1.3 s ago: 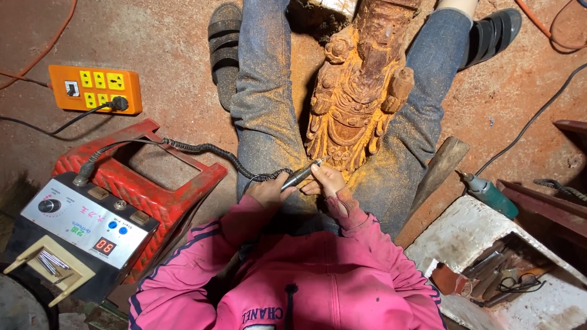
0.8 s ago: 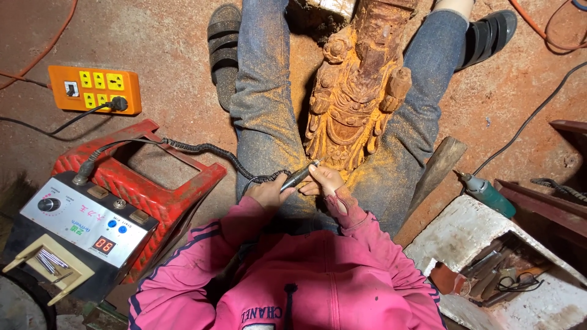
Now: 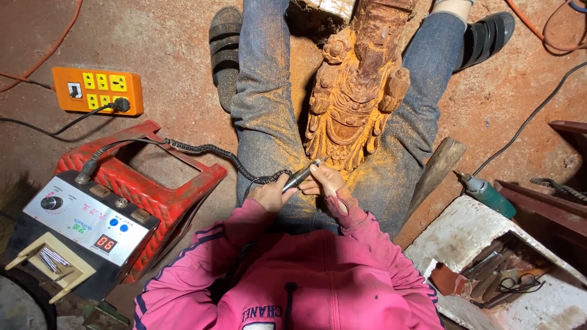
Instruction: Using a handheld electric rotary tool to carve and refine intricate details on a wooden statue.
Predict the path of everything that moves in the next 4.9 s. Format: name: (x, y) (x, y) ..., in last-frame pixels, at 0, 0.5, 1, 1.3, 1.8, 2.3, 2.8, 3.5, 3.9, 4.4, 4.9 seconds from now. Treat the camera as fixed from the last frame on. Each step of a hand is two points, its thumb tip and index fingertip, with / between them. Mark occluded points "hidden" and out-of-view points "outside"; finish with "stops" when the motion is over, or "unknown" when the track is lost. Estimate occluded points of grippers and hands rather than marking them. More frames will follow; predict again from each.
left hand: (293, 191)/(286, 183) (293, 192)/(286, 185) (292, 194)/(285, 186) (293, 198)/(287, 190) (299, 193)/(292, 186) (298, 195)/(292, 189) (299, 194)/(293, 188) (303, 200)/(298, 195) (302, 201)/(296, 199) (301, 197)/(295, 191) (304, 199)/(297, 194)

